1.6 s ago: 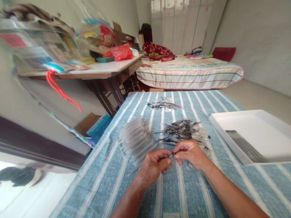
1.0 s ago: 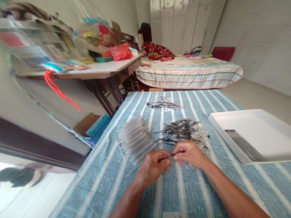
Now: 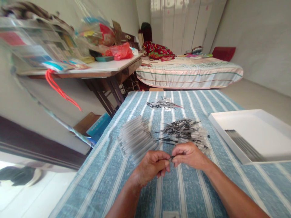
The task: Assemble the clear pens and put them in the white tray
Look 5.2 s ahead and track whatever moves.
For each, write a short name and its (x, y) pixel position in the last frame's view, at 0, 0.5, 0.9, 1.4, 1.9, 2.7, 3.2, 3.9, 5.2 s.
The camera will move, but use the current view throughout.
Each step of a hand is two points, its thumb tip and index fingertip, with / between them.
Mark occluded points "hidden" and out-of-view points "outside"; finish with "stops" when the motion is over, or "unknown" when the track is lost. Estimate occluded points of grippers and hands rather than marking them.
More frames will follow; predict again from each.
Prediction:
clear pen barrel: (165, 159) (165, 160) (165, 160) (165, 159) (165, 158) (166, 159) (166, 156) (157, 145) (157, 148)
left hand: (170, 163)/(172, 164) (170, 163)/(172, 167) (170, 164)/(171, 163) (170, 165)/(171, 163) (170, 164)/(170, 163) (169, 164)/(170, 163) (169, 159)/(172, 162) (163, 147)/(159, 151) (151, 141)/(151, 143)
right hand: (172, 161)/(174, 160) (172, 159)/(172, 161) (171, 159)/(173, 162) (170, 159)/(173, 161) (169, 158)/(176, 163) (170, 157)/(175, 162) (170, 153)/(176, 160) (182, 151)/(182, 153) (169, 157)/(170, 160)

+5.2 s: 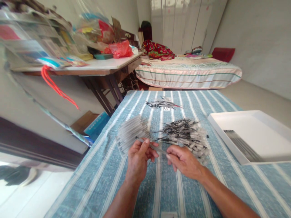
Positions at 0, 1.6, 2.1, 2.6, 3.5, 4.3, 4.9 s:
clear pen barrel: (156, 148) (242, 132) (244, 141) hidden hidden hidden hidden
clear pen barrel: hidden (154, 143) (150, 144) (153, 145) (154, 146) (156, 149) (159, 152)
black pen refill: hidden hidden hidden hidden (169, 142) (174, 142) (176, 143)
left hand: (150, 141)/(149, 143) (157, 147)/(154, 143) (153, 146)/(151, 143) (155, 150)/(154, 152) (161, 156)/(162, 158) (161, 150)/(163, 144) (165, 153)/(168, 148)
right hand: (168, 157)/(169, 160) (254, 142)/(252, 142) (254, 145)/(258, 152) (254, 140)/(255, 143) (178, 145)/(179, 146) (184, 142)/(184, 142) (189, 141)/(186, 142)

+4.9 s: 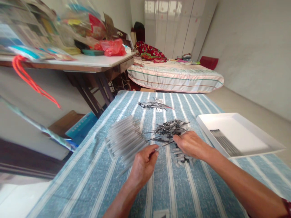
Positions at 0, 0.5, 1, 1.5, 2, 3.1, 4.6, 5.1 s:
clear pen barrel: (152, 153) (158, 153) (155, 151) (159, 154) (164, 158) (165, 165) stops
black pen refill: (169, 144) (163, 148) hidden hidden hidden hidden hidden hidden
small pen tip: hidden hidden hidden (185, 161) (177, 155) (173, 163) stops
left hand: (158, 153)/(161, 148) (164, 156)/(165, 151) (161, 155)/(162, 143) (165, 157)/(167, 148) (169, 162)/(172, 154) (172, 169)/(176, 170) (171, 169)/(173, 167) (171, 169)/(171, 167)
right hand: (181, 141)/(178, 142) (169, 150)/(167, 152) (190, 160)/(189, 162) (189, 161)/(187, 164) (179, 159)/(178, 157) (174, 166)/(173, 167) (174, 163)/(177, 168) (173, 161)/(178, 168)

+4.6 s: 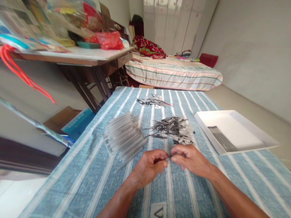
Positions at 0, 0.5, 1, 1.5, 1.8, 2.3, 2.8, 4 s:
clear pen barrel: (163, 160) (163, 159) (166, 156) (166, 157) (157, 148) (152, 147) stops
left hand: (168, 164)/(170, 162) (168, 164)/(168, 162) (165, 159)/(162, 169) (165, 161)/(163, 168) (162, 154)/(160, 158) (156, 144)/(156, 145) (155, 144)/(154, 145) (153, 143)/(152, 145)
right hand: (171, 158)/(174, 163) (170, 156)/(175, 163) (172, 151)/(179, 160) (172, 149)/(180, 158) (185, 144)/(188, 150) (178, 157)/(180, 160) (171, 163)/(172, 170) (164, 158)/(165, 165)

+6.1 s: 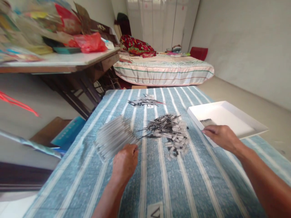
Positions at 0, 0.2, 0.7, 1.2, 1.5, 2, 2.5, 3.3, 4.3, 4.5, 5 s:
clear pen barrel: (137, 144) (137, 145) (135, 147) (136, 149) (138, 148) (137, 150) (140, 152) (144, 148) (144, 153) (145, 153) (148, 153)
black pen refill: hidden hidden (150, 138) (148, 138) (147, 137) (153, 141) (156, 141) hidden hidden hidden hidden
left hand: (136, 151)/(138, 152) (134, 151)/(134, 154) (134, 153)/(135, 157) (137, 157)/(139, 161) (143, 153)/(145, 155) (145, 151)/(145, 148) (148, 153)/(148, 152) (147, 152)/(147, 150) (150, 154)/(152, 147) (150, 155)/(153, 147) (153, 156)/(156, 149)
right hand: (204, 131)/(204, 134) (188, 139)/(187, 144) (163, 146)/(165, 150) (160, 140)/(160, 143) (158, 139)/(158, 142) (163, 139)/(162, 138) (169, 138)/(167, 139) (160, 145)/(155, 144) (169, 149)/(172, 152) (169, 148)/(171, 151) (158, 152)/(159, 149)

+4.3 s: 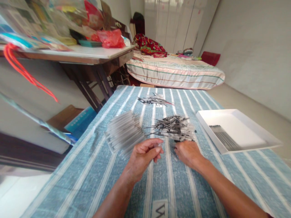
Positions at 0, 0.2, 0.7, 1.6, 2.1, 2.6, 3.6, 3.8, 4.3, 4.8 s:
clear pen barrel: (156, 147) (156, 148) (158, 148) (160, 153) stops
small pen tip: hidden hidden (168, 146) (166, 152) stops
left hand: (161, 149)/(163, 143) (162, 150)/(163, 144) (163, 151)/(166, 146) (164, 156)/(167, 155) (164, 158)/(166, 157) stops
right hand: (177, 148)/(178, 152) (176, 147)/(177, 151) (168, 149)/(169, 146) (167, 155)/(167, 153) (166, 155)/(165, 154) (165, 155)/(168, 160) (166, 153)/(170, 159) (165, 155)/(168, 159) (165, 153)/(168, 159) (166, 152)/(170, 159)

